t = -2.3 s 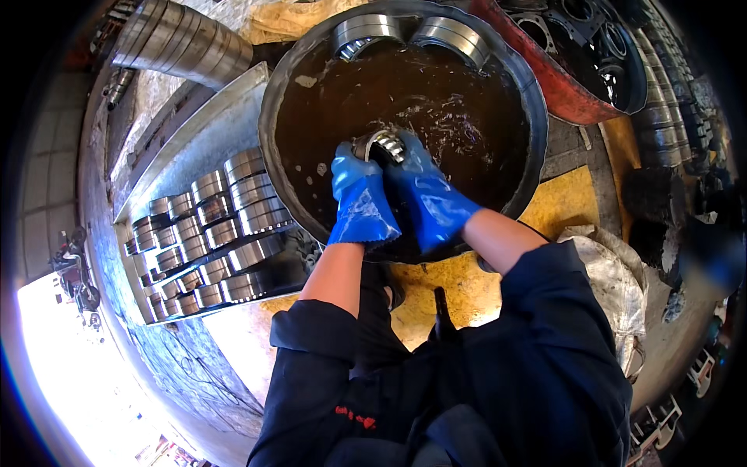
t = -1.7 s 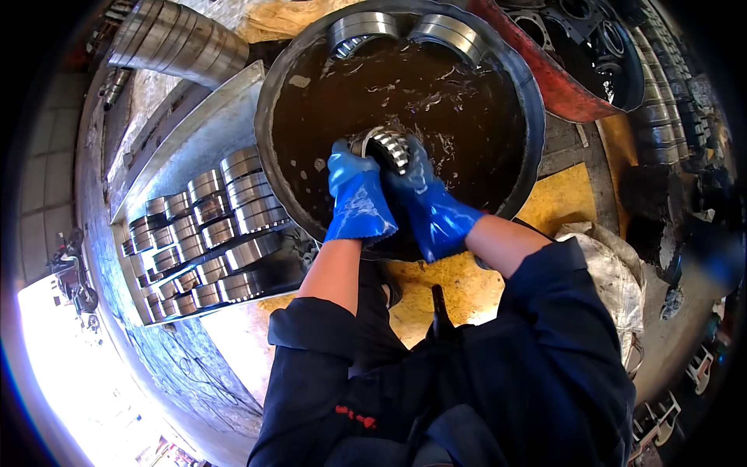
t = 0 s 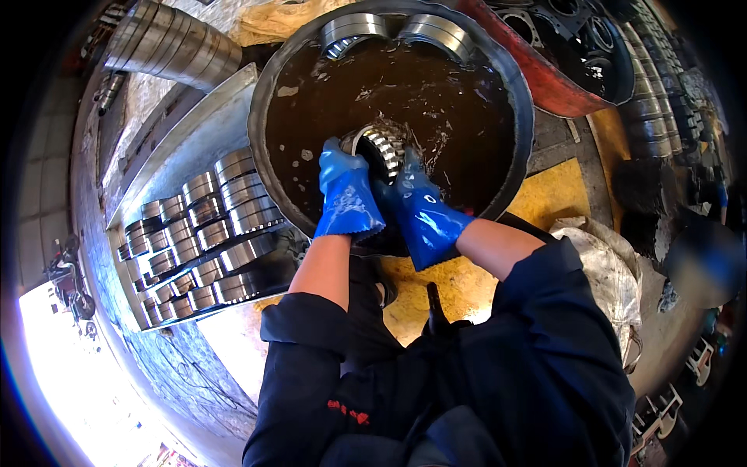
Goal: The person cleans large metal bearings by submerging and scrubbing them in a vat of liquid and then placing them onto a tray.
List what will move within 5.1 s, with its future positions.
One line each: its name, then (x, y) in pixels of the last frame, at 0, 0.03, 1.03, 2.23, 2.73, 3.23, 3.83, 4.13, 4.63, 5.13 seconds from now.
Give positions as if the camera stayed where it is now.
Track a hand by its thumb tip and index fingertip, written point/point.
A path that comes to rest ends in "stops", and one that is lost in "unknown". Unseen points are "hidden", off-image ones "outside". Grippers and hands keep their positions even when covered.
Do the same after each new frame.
steel roller bearing: (377, 152) (381, 153) (383, 168) (397, 189) (389, 154) (389, 156) (373, 153) (380, 148) stops
left hand: (351, 157)/(336, 145) (353, 156)/(338, 143) (378, 172)/(354, 151) (395, 160)/(394, 164) (396, 155)/(393, 158) (400, 169)/(358, 138) (383, 148)/(359, 136) (387, 151)/(360, 130) (392, 155)/(360, 134) (393, 154)/(362, 128)
right hand: (375, 183)/(408, 156) (382, 186)/(412, 162) (398, 191)/(402, 177) (414, 204)/(400, 195) (371, 192)/(375, 170) (382, 200)/(372, 190) (398, 189)/(387, 177) (389, 193)/(377, 180) (384, 199)/(377, 189) (393, 201)/(389, 187)

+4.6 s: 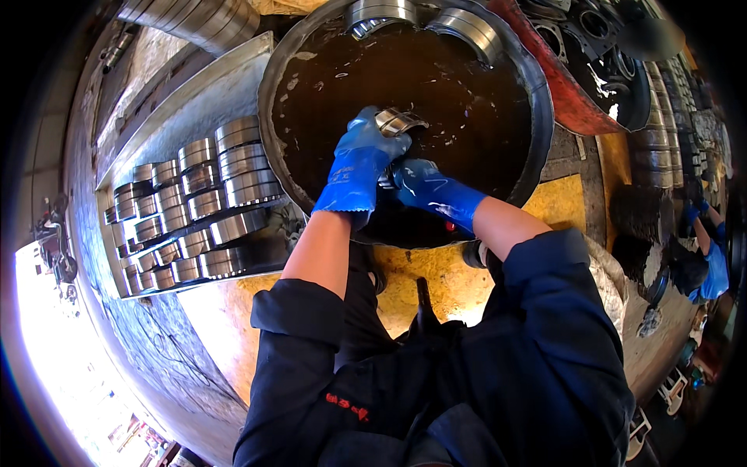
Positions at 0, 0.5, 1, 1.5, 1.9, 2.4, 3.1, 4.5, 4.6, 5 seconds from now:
right hand: (390, 187)/(384, 175) (398, 190)/(395, 175) (393, 198)/(388, 171) (392, 183)/(383, 161) (388, 188)/(381, 173) (395, 183)/(389, 173) (398, 170)/(390, 158) (373, 172)/(363, 160) (376, 176)/(368, 162) (383, 173)/(384, 169)

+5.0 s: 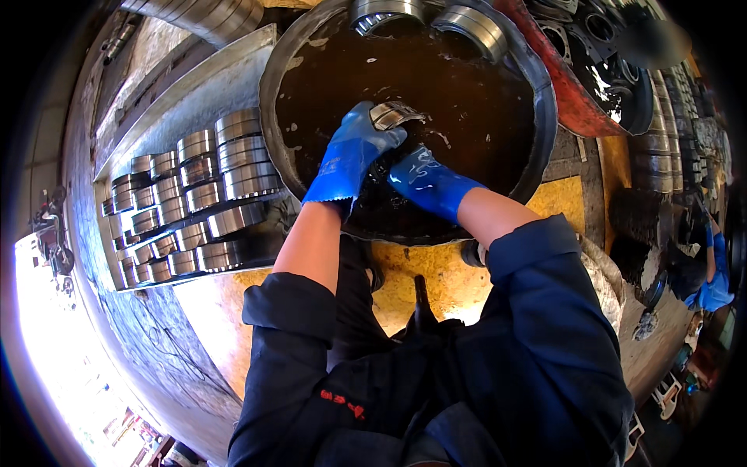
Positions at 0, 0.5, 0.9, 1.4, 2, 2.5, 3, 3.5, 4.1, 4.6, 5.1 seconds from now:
right hand: (380, 170)/(381, 166) (375, 182)/(370, 171) (375, 177)/(369, 165) (378, 170)/(372, 165) (369, 158)/(365, 153) (365, 160)/(360, 156) (376, 165)/(369, 164) (377, 162)/(371, 162) (376, 160)/(370, 159) stops

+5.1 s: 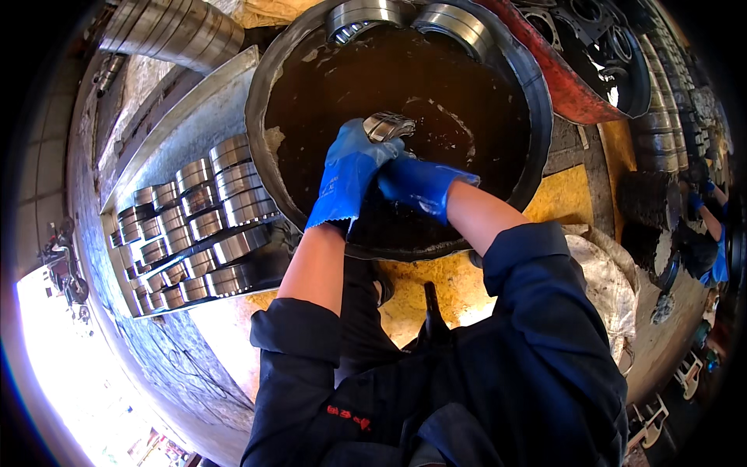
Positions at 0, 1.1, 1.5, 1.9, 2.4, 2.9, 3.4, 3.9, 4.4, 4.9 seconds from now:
steel roller bearing: (386, 135) (389, 136) (395, 133) (394, 141) (397, 166) (387, 154) (421, 144) (408, 168) (399, 175) (412, 162)
left hand: (397, 144)/(383, 129) (404, 145)/(384, 129) (404, 141)/(382, 130) (414, 147)/(384, 140) (383, 171)/(373, 157) (370, 131)/(397, 140) (332, 122)/(378, 124) (358, 138)/(372, 148) (360, 161)/(395, 155) (380, 154)/(416, 157)
right hand: (371, 170)/(365, 168) (381, 177)/(373, 174) (384, 180)/(380, 175) (407, 182)/(401, 173) (416, 175)/(424, 177) (378, 164)/(384, 157) (375, 184)/(394, 170) (380, 192)/(396, 175) (393, 204)/(403, 182) (405, 177)/(420, 159)

